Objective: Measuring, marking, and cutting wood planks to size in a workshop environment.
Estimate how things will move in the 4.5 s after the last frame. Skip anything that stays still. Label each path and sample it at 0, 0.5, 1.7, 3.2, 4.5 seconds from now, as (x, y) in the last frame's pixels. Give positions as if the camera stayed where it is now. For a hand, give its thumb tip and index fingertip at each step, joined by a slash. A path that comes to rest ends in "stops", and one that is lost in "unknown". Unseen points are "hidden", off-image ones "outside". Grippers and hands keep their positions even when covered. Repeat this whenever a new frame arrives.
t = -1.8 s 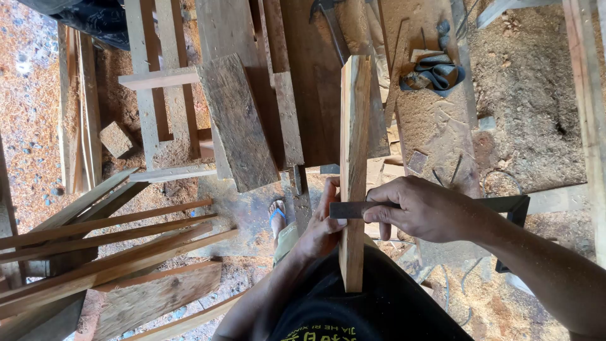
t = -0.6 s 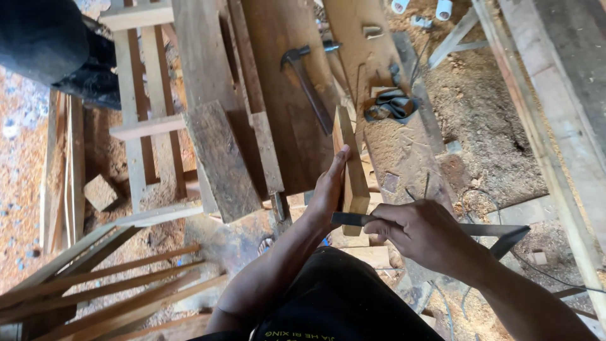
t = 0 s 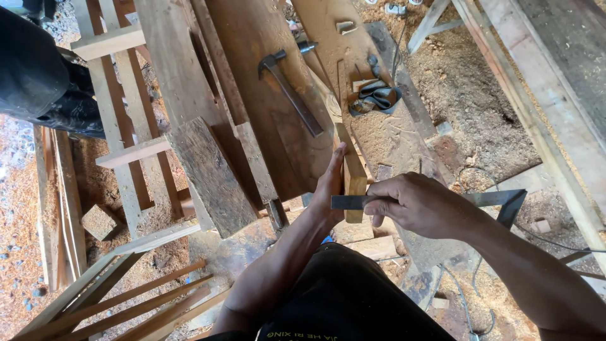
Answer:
smooth brown wooden plank: (351, 172) (354, 174) (353, 172) (355, 155) (381, 140)
metal try square: (459, 200) (459, 203) (460, 201) (523, 205) (440, 249)
left hand: (340, 147)/(359, 155) (341, 148)/(360, 153) (340, 148)/(359, 153) (385, 169)/(355, 164) (398, 159)/(386, 141)
right hand: (367, 211)/(371, 211) (363, 212)/(372, 216) (365, 212)/(373, 219) (489, 161)/(479, 157) (455, 214)/(465, 218)

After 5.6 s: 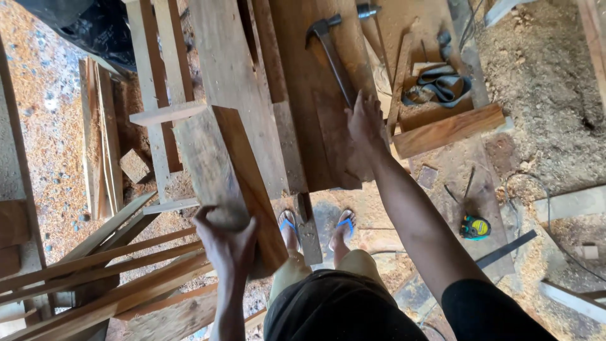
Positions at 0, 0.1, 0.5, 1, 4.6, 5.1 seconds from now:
thick rough wood block: (230, 189) (244, 188) (361, 52) (356, 4) hidden (497, 27)
claw hammer: (337, 68) (341, 68) (460, 80) (522, 166) outside outside
left hand: (255, 218)/(210, 207) (267, 224)/(221, 208) (381, 83)/(340, 63) (375, 17)/outside outside (519, 313)/(483, 308)
right hand: (345, 108)/(365, 87) (346, 103)/(367, 83) (432, 129)/(445, 127) (486, 218)/(503, 217) unknown

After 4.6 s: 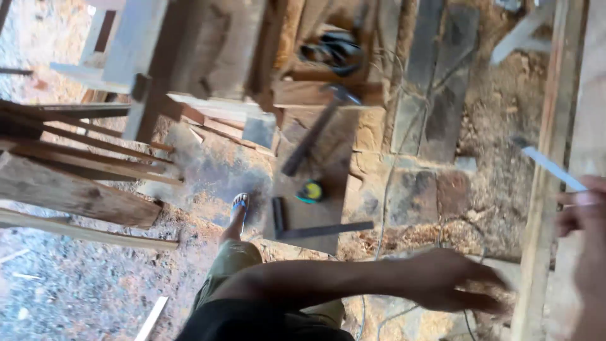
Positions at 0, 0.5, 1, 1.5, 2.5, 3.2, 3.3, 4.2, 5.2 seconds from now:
light blue pen: hidden (268, 111) (296, 193) hidden hidden (301, 200) (292, 185) (179, 9) (192, 17)
long wooden saw fence: (191, 23) (191, 23) (191, 23) (191, 23) (191, 23) (191, 23) (191, 23) (194, 18) (203, 29)
left hand: (494, 304)/(507, 284) (194, 159)/(154, 139) (212, 147)/(199, 142) (202, 138)/(168, 112) (252, 122)/(249, 95) (213, 137)/(198, 108) (208, 136)/(182, 120) (204, 135)/(196, 137) (215, 144)/(213, 148)

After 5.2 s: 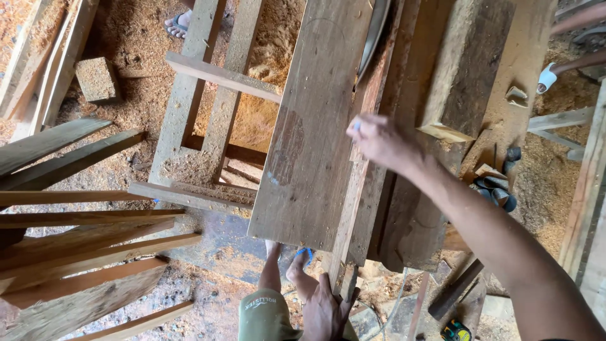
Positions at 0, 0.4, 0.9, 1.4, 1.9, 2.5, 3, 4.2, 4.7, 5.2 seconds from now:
light blue pen: (357, 126) (352, 135) (472, 158) hidden hidden hidden hidden hidden hidden hidden
thin curved wooden push stick: (398, 218) (398, 218) (398, 218) (398, 218) (398, 218) (398, 218) (398, 218) (398, 218) (407, 211) (436, 227)
long wooden saw fence: (371, 152) (373, 153) (382, 157) (373, 165) (373, 165) (373, 165) (373, 165) (373, 165) (373, 165) (375, 160)
left hand: (355, 289)/(330, 270) (358, 288)/(332, 277) (365, 289)/(338, 273) (345, 301)/(326, 288) (349, 303)/(330, 299) outside outside outside (379, 246)/(352, 201) (390, 226)/(370, 194)
right hand: (351, 128)/(358, 135) (350, 131)/(356, 135) (469, 158)/(468, 155) (477, 308)/(475, 307) (474, 315)/(476, 317) (465, 334)/(458, 327) outside outside (388, 256)/(420, 241) (427, 282)/(468, 269)

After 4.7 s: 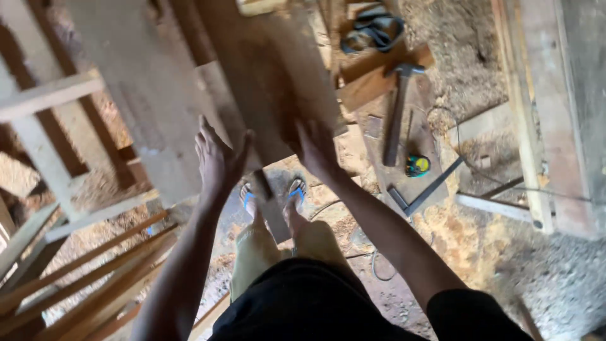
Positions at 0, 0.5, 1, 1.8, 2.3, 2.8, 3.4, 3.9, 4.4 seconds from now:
claw hammer: (397, 114) (397, 114) (397, 114) (316, 202) (272, 188) (277, 198) (324, 184) (175, 155) (174, 137)
thin curved wooden push stick: (279, 99) (309, 95) (257, 80) (256, 66) stops
long wooden saw fence: (208, 69) (203, 71) (195, 63) (195, 58) (188, 52) (186, 52) (180, 59) (208, 59) (217, 62)
left hand: (249, 140)/(203, 119) (265, 120)/(228, 105) (265, 120)/(240, 110) (260, 179)/(249, 167) (251, 184)/(244, 169) (252, 177)/(243, 174) (255, 174)/(237, 167) (265, 195)/(259, 180) (285, 194)/(273, 188)
right hand: (291, 147)/(301, 116) (330, 143)/(347, 109) (286, 129)/(297, 91) (323, 212)/(322, 212) (275, 191)/(273, 193) (274, 194)/(273, 196) (327, 197)/(326, 190) (182, 171)/(181, 157) (163, 147)/(176, 121)

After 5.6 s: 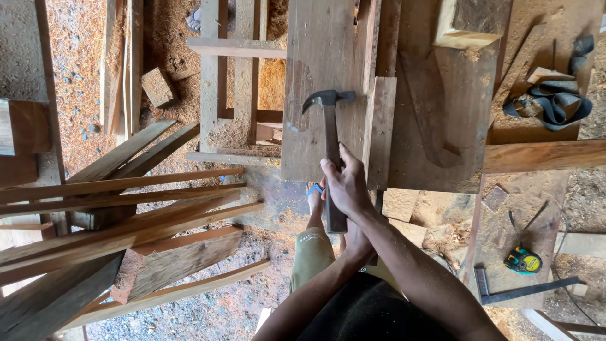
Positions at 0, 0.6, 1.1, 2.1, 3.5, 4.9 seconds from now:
claw hammer: (332, 154) (330, 172) (337, 200) (343, 211) (328, 130) (446, 278)
left hand: (349, 216)/(366, 210) (348, 211)/(336, 204) (335, 212)/(335, 192) (350, 218)/(341, 211) (380, 232)/(357, 204) (382, 235)/(358, 198)
right hand: (323, 160)/(336, 144) (320, 178)/(322, 165) (332, 204)/(343, 187) (332, 220)/(335, 201) (315, 142)/(336, 123) (435, 297)/(445, 289)

